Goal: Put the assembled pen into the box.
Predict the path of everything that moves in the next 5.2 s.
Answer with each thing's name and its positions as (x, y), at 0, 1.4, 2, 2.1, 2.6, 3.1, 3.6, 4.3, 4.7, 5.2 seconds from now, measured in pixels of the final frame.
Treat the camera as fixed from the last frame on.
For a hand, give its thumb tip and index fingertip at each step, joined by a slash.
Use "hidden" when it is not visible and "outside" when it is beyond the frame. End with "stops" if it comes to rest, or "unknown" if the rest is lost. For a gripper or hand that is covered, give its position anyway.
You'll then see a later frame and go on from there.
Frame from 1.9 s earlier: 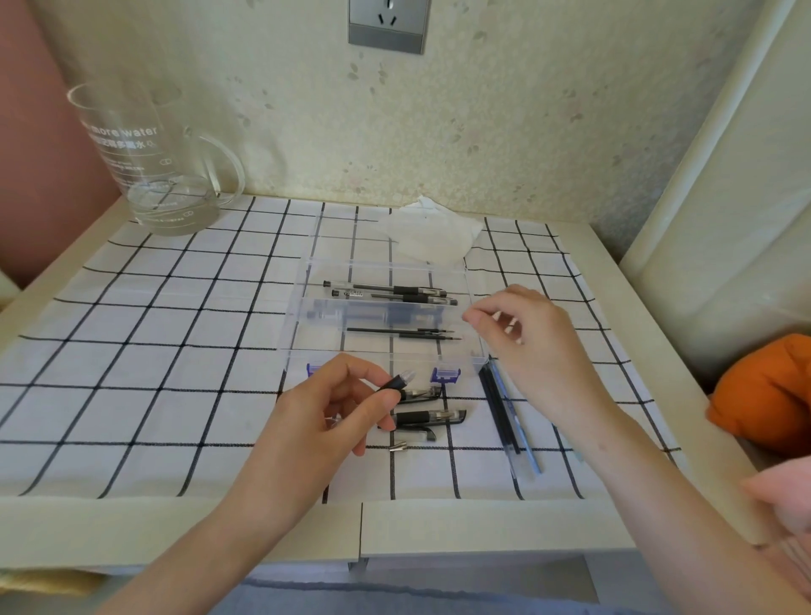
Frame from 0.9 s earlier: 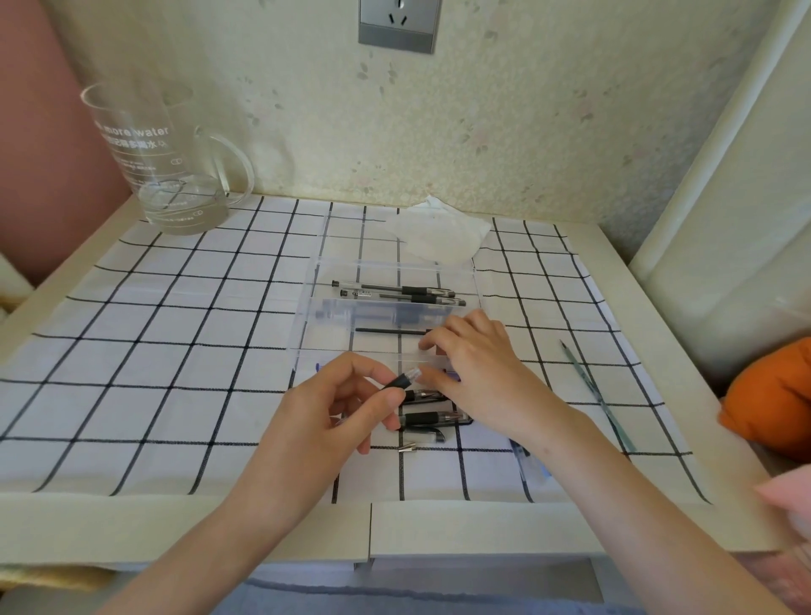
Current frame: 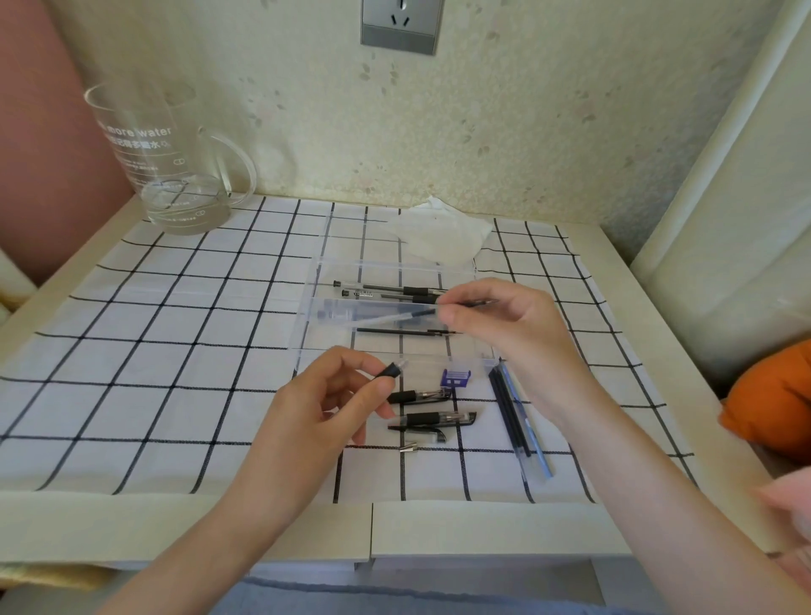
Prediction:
clear gel pen with black grip: (384, 374) (360, 372) (360, 364) (360, 364) (362, 365) (373, 373) (377, 377) (377, 386) (374, 387) (388, 375)
black ink refill: (418, 313) (449, 313) (384, 339) (384, 340) (387, 342) (400, 350) hidden hidden hidden hidden
silver metal pen tip: (408, 449) (408, 449) (408, 449) (408, 449) (415, 395) (423, 339) (410, 352) (401, 365) (397, 366) (402, 361)
left hand: (388, 380)/(390, 376) (376, 373)/(369, 363) (373, 365)/(367, 357) (372, 365)/(366, 357) (374, 367)/(368, 359) (385, 375)/(379, 366) (390, 382)/(384, 372) (403, 393)/(392, 370) (403, 399)/(395, 367) (392, 379)/(390, 353)
right hand: (436, 316)/(434, 303) (481, 279)/(465, 291) (410, 436)/(410, 424) (411, 442)/(411, 429) (395, 441)/(389, 443) (429, 348)/(421, 336) (413, 357)/(407, 348) (405, 358)/(403, 358) stops

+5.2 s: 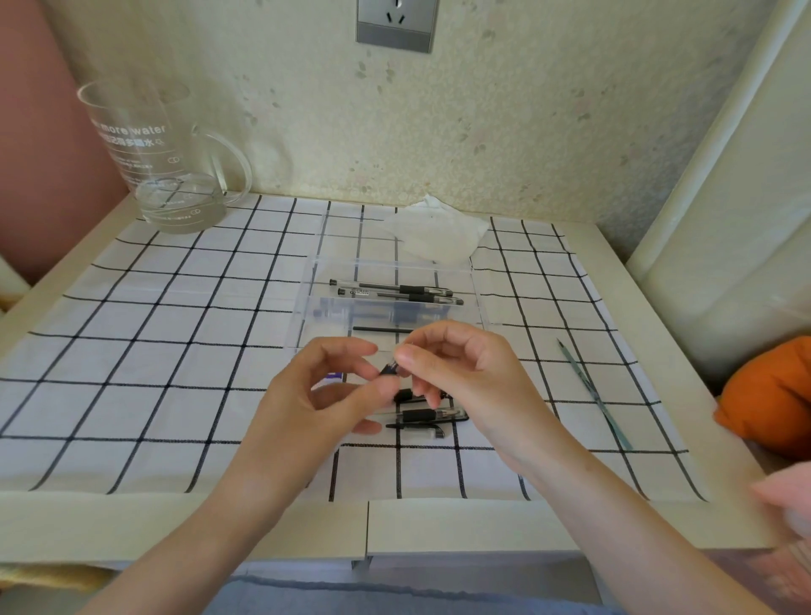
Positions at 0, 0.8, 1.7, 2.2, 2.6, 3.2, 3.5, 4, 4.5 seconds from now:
clear gel pen with black grip: (384, 373) (388, 369) (371, 355) (390, 376) (391, 382) (373, 382) (439, 265) (397, 286) (395, 288)
clear gel pen with black grip: (400, 416) (400, 416) (400, 416) (400, 416) (400, 416) (400, 416) (400, 416) (395, 427) (378, 372)
silver metal pen tip: (397, 359) (405, 350) (394, 327) (416, 357) hidden hidden hidden hidden hidden
clear pen cap with black clip: (417, 431) (417, 431) (395, 418) (438, 338) (420, 365) (411, 349) (505, 256) hidden hidden
clear pen cap with black clip: (450, 416) (450, 416) (450, 416) (450, 416) (450, 416) (450, 416) (450, 416) (452, 424) (420, 348)
left hand: (388, 377)/(385, 351) (381, 373)/(401, 385) (364, 362)/(376, 363) (391, 387)/(391, 377) (390, 393)/(397, 392) (365, 359)/(389, 365) (379, 390)/(389, 378) (382, 443)/(400, 427) (366, 390)/(381, 376)
right hand: (397, 352)/(397, 357) (410, 337)/(394, 343) (403, 422)/(401, 417) (452, 319)/(430, 329) (423, 353)/(413, 356) (416, 331)/(404, 334) (518, 252)/(504, 243) (457, 295)/(433, 273) (420, 318)/(407, 340)

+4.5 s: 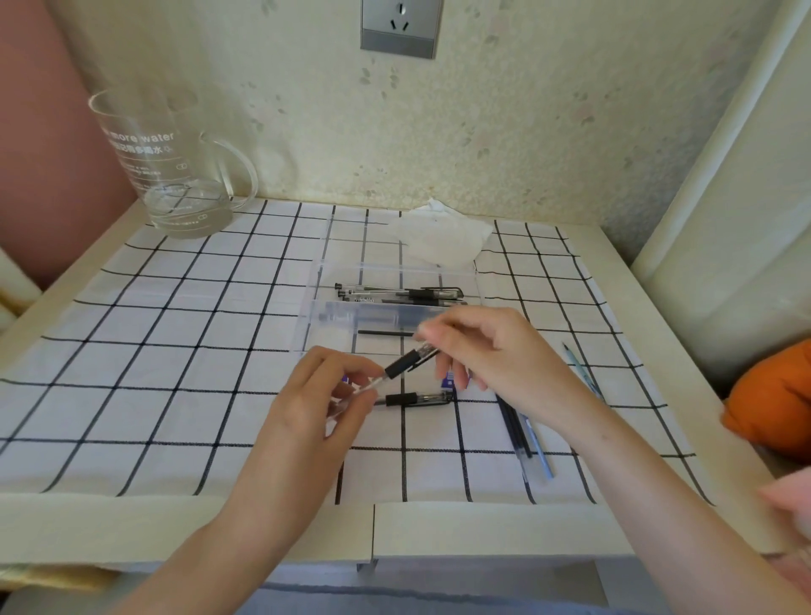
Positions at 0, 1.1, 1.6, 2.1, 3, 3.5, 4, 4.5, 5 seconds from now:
clear gel pen with black grip: (384, 375) (347, 382) (373, 382) (383, 408) (380, 402) (389, 384) (364, 364) (379, 371) (397, 378)
clear pen cap with black clip: (426, 351) (431, 405) (437, 445) stops
silver metal pen tip: hidden (373, 349) (396, 360) (399, 375) (409, 358) (412, 354) (407, 401) (402, 442) (402, 442)
nearly empty clear refill: hidden hidden hidden hidden hidden hidden (382, 336) (400, 344) (416, 354)
left hand: (372, 393)/(387, 379) (372, 377)/(365, 363) (388, 385)/(393, 383) (386, 382)/(419, 409) (386, 372)/(399, 368) (400, 388)/(394, 379) (353, 357)/(380, 371) (371, 367)/(392, 385) (384, 375)/(405, 395)
right hand: (425, 321)/(413, 343) (427, 394)/(437, 392) (401, 368)/(394, 365) (401, 369)/(393, 374) (413, 360)/(397, 357) (415, 357)/(397, 350) (398, 418)/(398, 409) (390, 421)/(392, 404) (425, 347)/(406, 345)

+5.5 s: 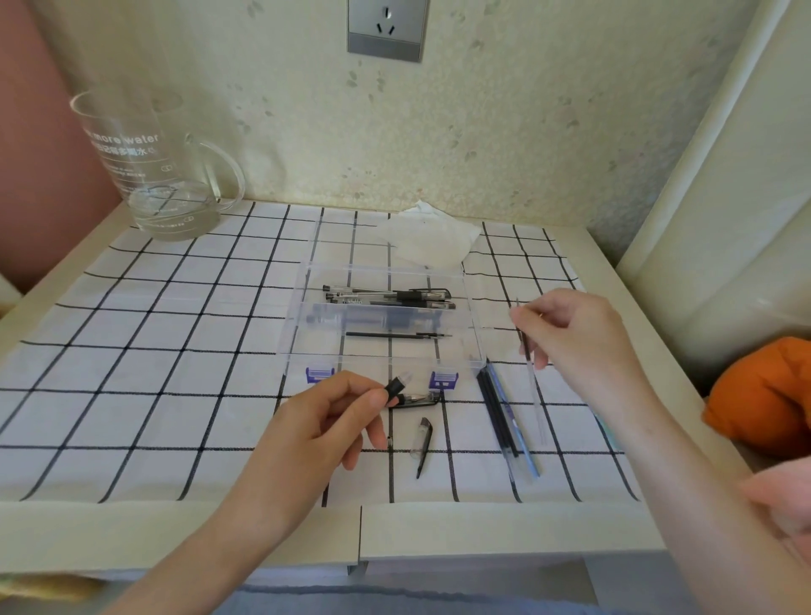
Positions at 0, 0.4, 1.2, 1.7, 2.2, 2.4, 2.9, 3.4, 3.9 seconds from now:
clear gel pen with black grip: (390, 391) (388, 390) (383, 386) (385, 387) (383, 385) (383, 384) (362, 366) (363, 373) (362, 373)
black ink refill: (380, 335) (380, 335) (380, 335) (394, 358) (400, 358) (407, 328) (442, 307) stops
nearly empty clear refill: (531, 368) (509, 399) hidden hidden hidden hidden hidden hidden hidden
left hand: (380, 391)/(397, 406) (378, 389)/(394, 405) (374, 386)/(391, 400) (375, 386)/(391, 399) (374, 384)/(390, 400) (372, 384)/(389, 396) (356, 372)/(369, 376) (367, 385)/(366, 371) (367, 385)/(366, 373)
right hand: (514, 310)/(514, 324) (502, 345)/(505, 363) (402, 339)/(405, 334) (395, 364)/(412, 366) (409, 363)/(412, 358) (415, 337)/(414, 327) (474, 272)/(454, 279) (482, 265)/(462, 282) (479, 264)/(462, 282)

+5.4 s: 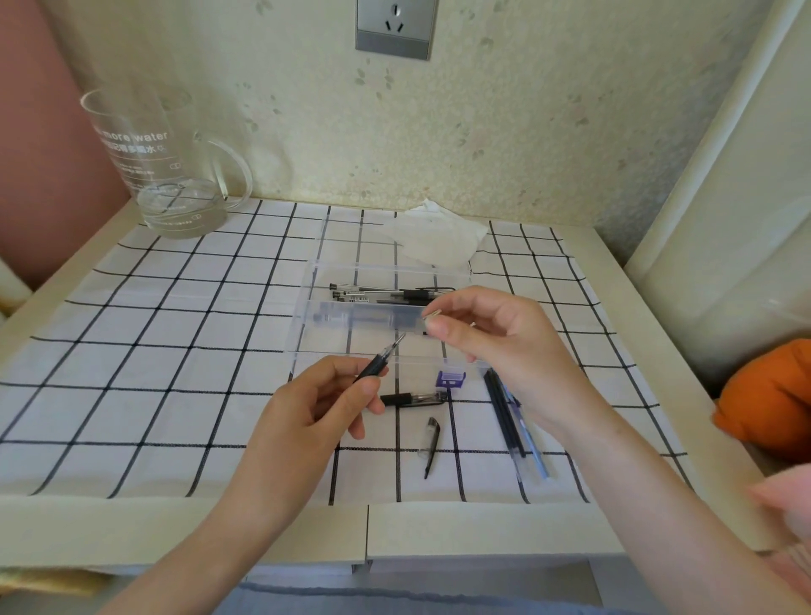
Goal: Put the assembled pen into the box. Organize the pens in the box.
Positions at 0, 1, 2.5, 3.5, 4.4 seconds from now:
clear gel pen with black grip: (370, 370) (366, 396) (381, 382) (374, 369) (374, 379)
clear pen cap with black clip: (430, 445) (430, 445) (430, 445) (430, 445) (446, 326)
silver metal pen tip: (428, 318) (393, 360) hidden (393, 342) (403, 357)
left hand: (373, 377)/(389, 370) (367, 368)/(395, 373) (385, 388)/(403, 388) (369, 375)/(393, 382) (375, 386)/(384, 382)
right hand: (424, 324)/(421, 316) (393, 354)/(393, 355) (397, 355)/(383, 355) (415, 408)/(411, 396) (465, 323)/(446, 317)

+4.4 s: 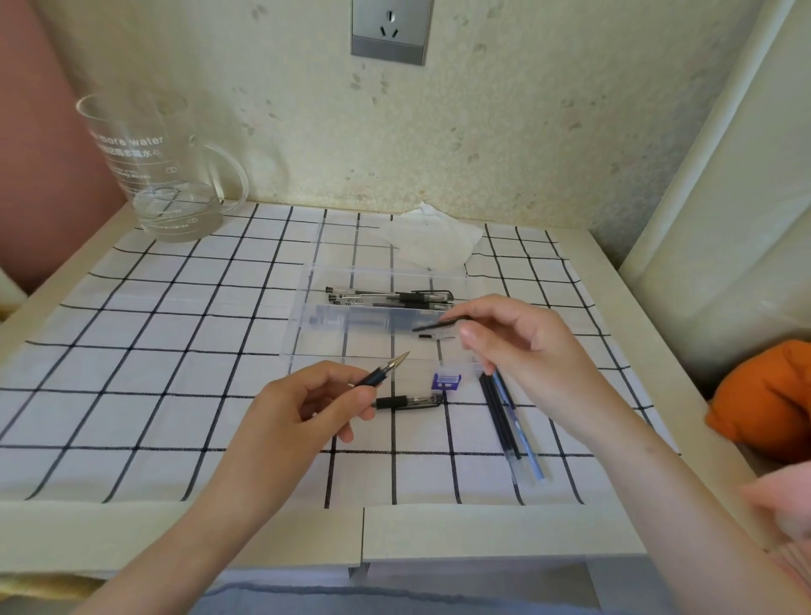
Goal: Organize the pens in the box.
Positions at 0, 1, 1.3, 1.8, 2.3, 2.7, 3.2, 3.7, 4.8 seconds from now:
clear gel pen with black grip: (369, 382) (375, 390) (409, 334) (424, 275) (391, 293) (381, 302) stops
clear gel pen with black grip: (380, 403) (380, 403) (380, 403) (380, 403) (368, 405) (368, 403) (366, 387) (348, 414) (375, 392)
clear pen cap with black clip: (440, 328) (404, 371) (470, 294) (469, 266) (435, 292) hidden hidden hidden hidden
clear pen cap with black clip: (424, 401) (424, 401) (424, 401) (424, 401) (422, 398) (425, 396) (431, 363) (420, 377) (408, 421)
left hand: (370, 389)/(379, 385) (374, 399)/(389, 409) (368, 388)/(377, 378) (347, 435)/(366, 409) (347, 428)/(367, 412) (347, 412)/(370, 399) (378, 397)/(387, 365) (408, 400)/(410, 402) (392, 400)/(385, 373)
right hand: (459, 326)/(440, 320) (407, 368)/(387, 366) (479, 293)/(458, 281) (490, 271)/(468, 253) (455, 293)/(462, 267) (470, 299)/(447, 284) (400, 371)/(395, 371) (390, 383)/(397, 386) (390, 367)/(388, 367)

